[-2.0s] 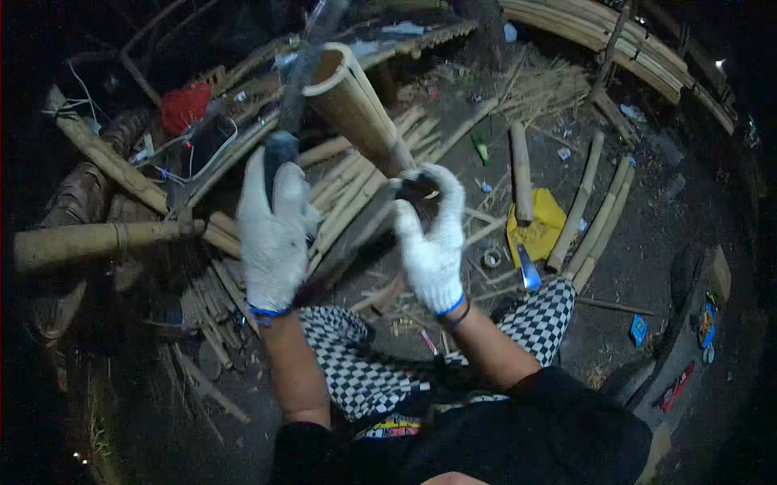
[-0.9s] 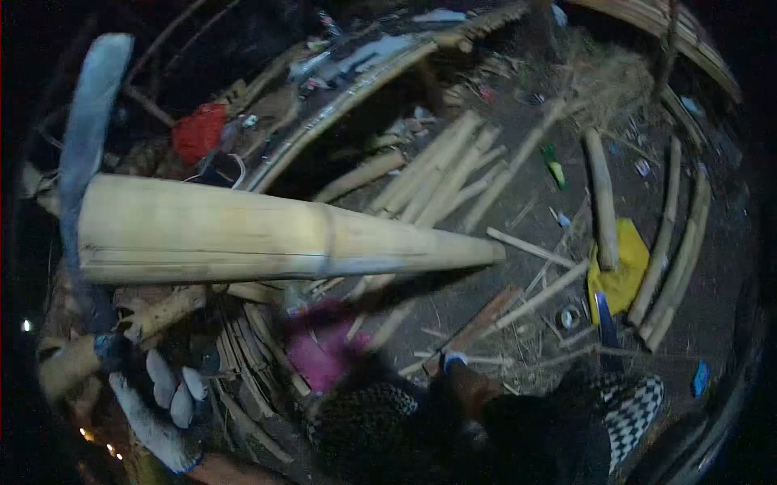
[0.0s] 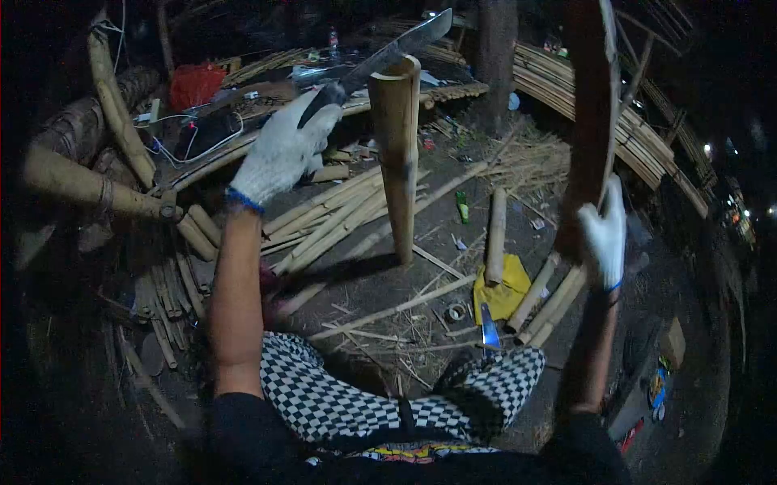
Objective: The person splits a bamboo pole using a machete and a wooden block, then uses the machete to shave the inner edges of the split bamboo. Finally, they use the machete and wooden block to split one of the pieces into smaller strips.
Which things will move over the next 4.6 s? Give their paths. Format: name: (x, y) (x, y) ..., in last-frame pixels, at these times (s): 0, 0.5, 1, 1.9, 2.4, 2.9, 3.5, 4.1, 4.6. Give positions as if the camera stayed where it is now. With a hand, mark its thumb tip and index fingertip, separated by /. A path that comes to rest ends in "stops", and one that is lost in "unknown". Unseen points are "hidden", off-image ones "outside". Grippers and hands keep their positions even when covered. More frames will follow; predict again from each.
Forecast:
thick bamboo pole: (398, 160) (408, 167) (415, 169) (432, 181) (432, 178) (418, 193) (405, 204) (405, 199) (398, 198)
machete: (370, 67) (397, 64) (399, 73) (410, 93) (392, 82) (396, 93) (378, 117) (353, 91) (341, 95)
long wooden block: (591, 127) (705, 110) (515, 51) (496, 91) (473, 68) (473, 74) (445, 73) (435, 58) (420, 61)
left hand: (338, 112)/(334, 109) (366, 104)/(356, 98) (370, 105)/(360, 93) (408, 121)/(385, 117) (389, 143)/(382, 165) (377, 151)/(357, 169) (394, 169)/(379, 195) (367, 157)/(363, 164) (352, 158)/(350, 169)

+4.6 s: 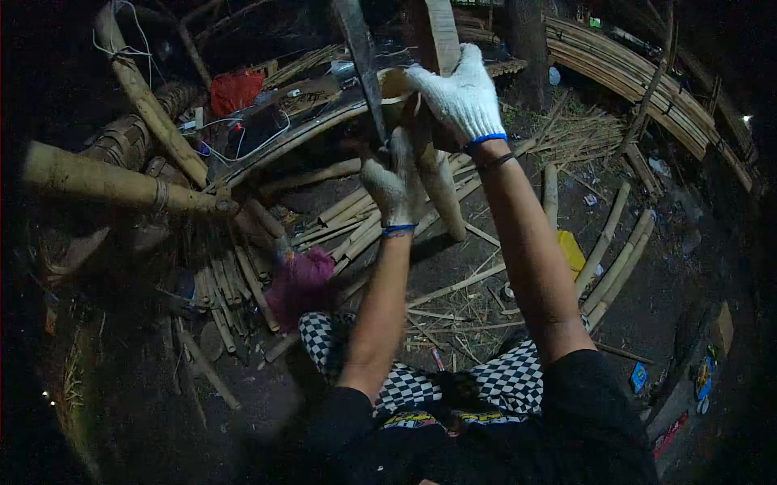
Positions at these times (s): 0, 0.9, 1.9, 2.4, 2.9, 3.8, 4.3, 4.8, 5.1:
thick bamboo pole: (433, 170) (461, 171) (438, 162) (432, 160) stops
machete: (369, 82) (405, 77) (272, 19) (378, 111) (384, 114) (381, 110) (380, 109) (381, 108) (387, 107)
long wooden block: (435, 42) (478, 49) (462, 44) (461, 46) (462, 49) (458, 49) (454, 49) (458, 50) (466, 52)
left hand: (387, 138)/(389, 149) (436, 124)/(439, 140) (264, 44)/(274, 61) (370, 187)/(367, 176) (368, 193)/(360, 176) (363, 188)/(362, 173) (362, 185)/(360, 172) (359, 178)/(357, 171) (364, 185)/(363, 172)
right hand: (412, 76)/(450, 61) (448, 70)/(495, 64) (425, 73)/(464, 64) (426, 80)/(467, 72) (428, 80)/(465, 72) (423, 81)/(461, 72) (420, 83)/(458, 73) (424, 85)/(463, 74) (431, 84)/(470, 72)

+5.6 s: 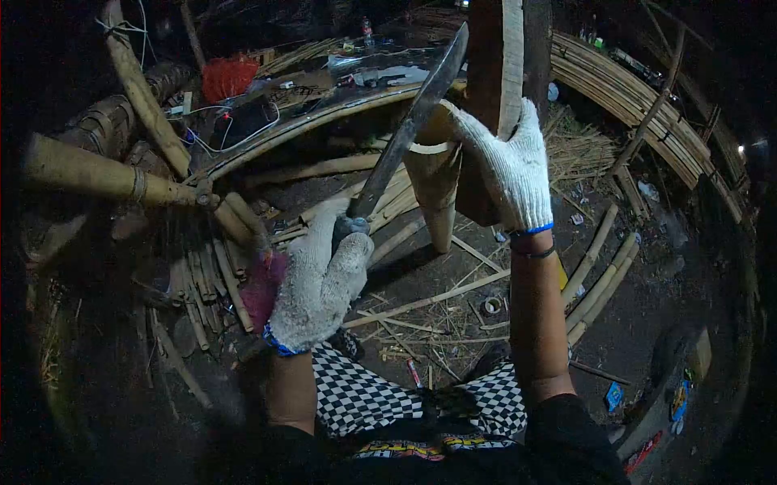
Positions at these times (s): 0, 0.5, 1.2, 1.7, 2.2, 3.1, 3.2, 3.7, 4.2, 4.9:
thick bamboo pole: (435, 188) (432, 192) (425, 201) (434, 195) (448, 173) (480, 151) (479, 151) (483, 152) (482, 143) (476, 136)
machete: (402, 139) (396, 148) (384, 164) (391, 158) (404, 126) (462, 52) (464, 50) (472, 57) (465, 53) (452, 53)
long wooden block: (493, 85) (496, 89) (484, 97) (494, 90) (456, 72) (551, 33) (662, 64) (540, 51) hidden (664, 64)
left hand: (364, 234)/(354, 211) (359, 254)/(353, 229) (344, 272)/(336, 247) (353, 257)/(343, 235) (377, 174)/(369, 165) (447, 78)/(418, 74) (450, 78)/(429, 63) (458, 85)/(426, 77) (457, 84)/(426, 73) (445, 77)/(410, 71)
right hand: (457, 118)/(489, 101) (449, 130)/(493, 114) (436, 146)/(483, 124) (462, 137)/(499, 119) (589, 98)/(570, 59) (602, 110)/(590, 64) (623, 74)/(611, 29) (564, 90)/(557, 57) (630, 14)/outside unknown

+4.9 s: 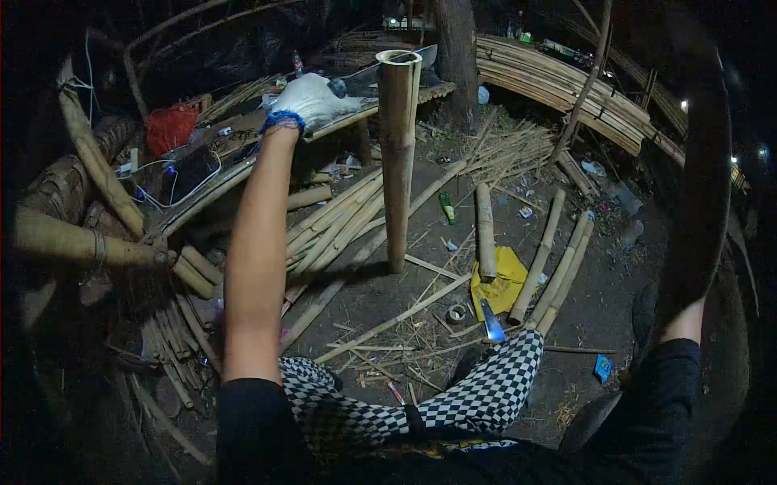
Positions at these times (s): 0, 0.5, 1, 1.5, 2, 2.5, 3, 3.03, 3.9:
thick bamboo pole: (398, 155) (397, 162) (403, 161) (413, 168) (416, 166) (426, 168) stops
machete: (365, 80) (361, 85) (371, 83) (385, 91) (397, 88) (413, 86) (410, 82) (410, 83) (406, 94)
long wooden block: (572, 42) (525, 60) (522, 82) (614, 52) (516, 83) (462, 100) (542, 69) (522, 84) (455, 104)
left hand: (360, 105)/(329, 105) (349, 109)/(321, 106) (355, 107)/(328, 100) (370, 114)/(338, 109) (380, 110)/(350, 96) (395, 103)/(375, 86) (399, 105)/(364, 83) (396, 107)/(365, 85) (386, 114)/(374, 104)
right hand: outside (543, 91)/(536, 35) (522, 66)/(522, 34) (590, 31)/(591, 2) (522, 121)/(527, 68) (474, 143)/(477, 87) (527, 57)/(530, 16) (508, 79)/(509, 34) (473, 147)/(467, 91)

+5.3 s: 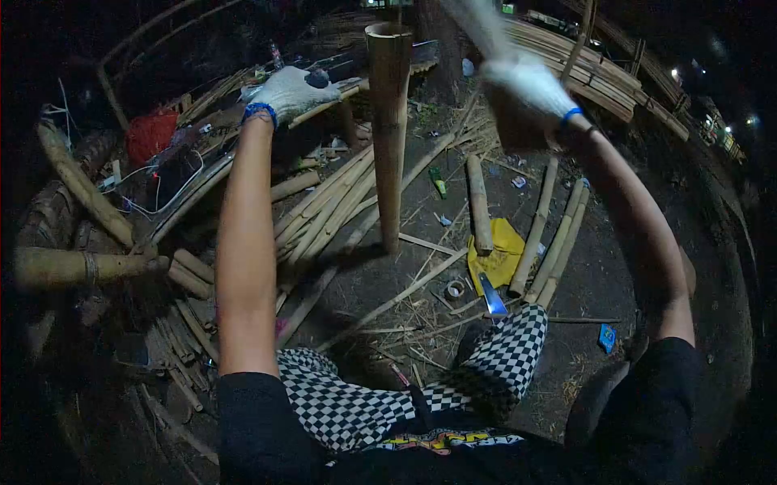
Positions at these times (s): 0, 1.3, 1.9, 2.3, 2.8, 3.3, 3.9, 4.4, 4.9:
thick bamboo pole: (388, 136) (386, 135) (389, 137) (393, 138) (402, 135) (422, 139) (414, 137) (403, 138) (403, 152)
machete: (353, 69) (345, 76) (349, 74) (357, 76) (377, 64) (403, 66) (394, 66) (378, 77) (369, 83)
long wooden block: (492, 48) hidden (652, 98) (497, 98) (661, 83) (464, 103) (484, 66) (623, 53) (432, 103)
left hand: (339, 92)/(313, 91) (325, 102)/(307, 96) (326, 98)/(301, 91) (335, 97)/(309, 90) (362, 81)/(325, 68) (388, 91)/(367, 66) (376, 93)/(345, 77) (361, 109)/(323, 95) (352, 111)/(334, 94)
right hand: (510, 63)/(525, 36) (652, 16)/(652, 5) (665, 87)/(654, 78) (484, 148)/(486, 145) (647, 70)/(667, 30) (476, 137)/(481, 128) (468, 93)/(482, 61) (564, 3)/outside (447, 141)/(454, 121)

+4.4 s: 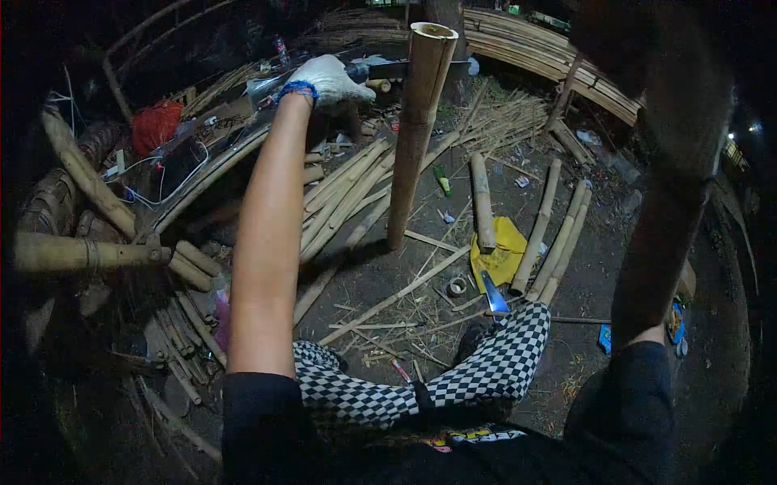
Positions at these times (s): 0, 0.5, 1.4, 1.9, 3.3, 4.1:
thick bamboo pole: (414, 131) (413, 146) (401, 131) (403, 125) (394, 136) (390, 135)
machete: (391, 70) (381, 77) (367, 80) (374, 71) (360, 79) (353, 81)
long wooden block: (631, 55) (448, 95) (498, 67) (467, 81) (502, 58) (447, 109)
left hand: (373, 101)/(336, 87) (364, 103)/(346, 86) (349, 115)/(337, 89) (359, 93)/(338, 86) (336, 98)/(319, 91) (326, 97)/(316, 88)
right hand: (580, 7)/outside (463, 132)/(469, 114) (502, 107)/(510, 73) (478, 129)/(488, 106) (528, 92)/(511, 80) (459, 149)/(468, 130)

